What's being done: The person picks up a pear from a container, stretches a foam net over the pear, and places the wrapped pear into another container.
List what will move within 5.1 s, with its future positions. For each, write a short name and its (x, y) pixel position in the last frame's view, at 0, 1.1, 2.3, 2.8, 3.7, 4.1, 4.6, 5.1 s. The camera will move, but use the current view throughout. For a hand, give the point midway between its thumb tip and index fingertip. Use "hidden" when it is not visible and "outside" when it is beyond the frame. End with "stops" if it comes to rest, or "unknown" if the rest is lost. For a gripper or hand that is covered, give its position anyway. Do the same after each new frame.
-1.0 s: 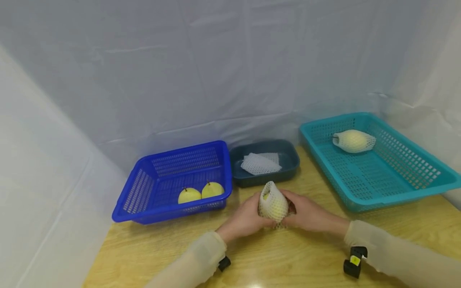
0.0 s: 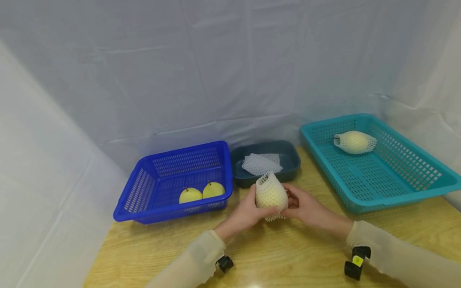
right hand: (271, 197) (268, 187) (269, 187) (268, 188) (268, 187) (271, 184) (267, 189) (269, 190)

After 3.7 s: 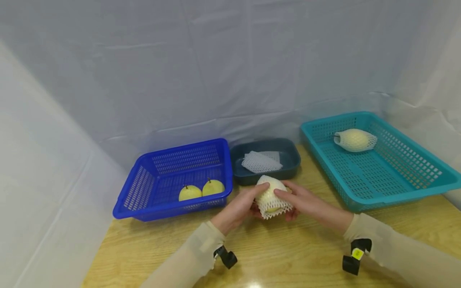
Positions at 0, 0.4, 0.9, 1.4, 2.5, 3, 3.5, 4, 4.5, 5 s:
left hand: (264, 189) (262, 187) (260, 186) (264, 186) (268, 195) (268, 197) (270, 194) (267, 192) (267, 190) (263, 184)
right hand: (268, 185) (271, 182) (267, 187) (268, 188) (270, 197) (267, 199) (267, 197) (267, 195) (267, 192) (269, 188)

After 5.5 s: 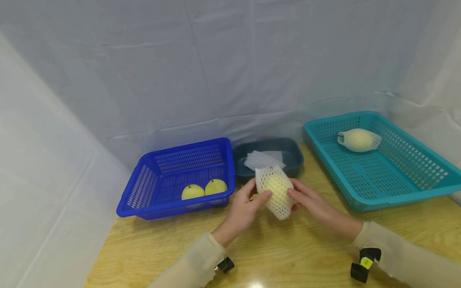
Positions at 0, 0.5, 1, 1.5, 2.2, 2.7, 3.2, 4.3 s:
yellow pear: (277, 190) (280, 191) (279, 191) (276, 190) (278, 192) (278, 192) (282, 194) (301, 161)
white foam net sleeve: (275, 191) (279, 192) (278, 192) (275, 190) (277, 193) (278, 193) (282, 194) (299, 158)
left hand: (263, 183) (262, 185) (265, 187) (262, 184) (264, 187) (266, 187) (271, 189) (267, 189)
right hand: (277, 183) (278, 183) (276, 184) (278, 183) (277, 185) (276, 185) (275, 187) (291, 156)

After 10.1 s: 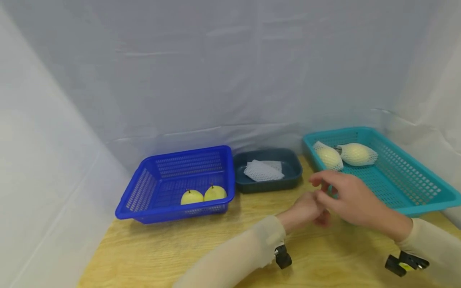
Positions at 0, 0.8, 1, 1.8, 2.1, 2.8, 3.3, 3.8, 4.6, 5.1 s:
left hand: (324, 201) (287, 213) (278, 216) (240, 214) (227, 209) (207, 197) (179, 194) (147, 194) (125, 198) (121, 202)
right hand: (302, 185) (291, 195) (288, 198) (282, 209) (280, 213) (271, 217) (260, 219) (260, 219) (258, 220) (242, 212)

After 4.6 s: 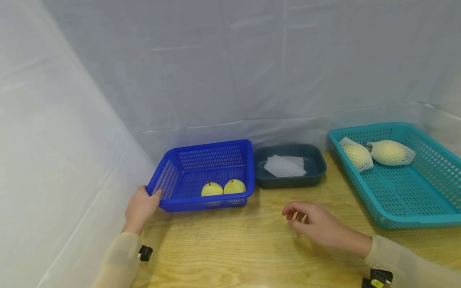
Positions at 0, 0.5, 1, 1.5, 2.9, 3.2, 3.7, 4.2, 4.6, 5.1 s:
yellow pear: (212, 191) (212, 191) (212, 191) (212, 191) (210, 192) (210, 192) (211, 191) (209, 185) (217, 179) (247, 184)
right hand: (277, 216) (260, 208) (243, 192) (222, 182) (202, 187) (202, 188) (203, 190) (202, 186) (207, 180) (238, 185)

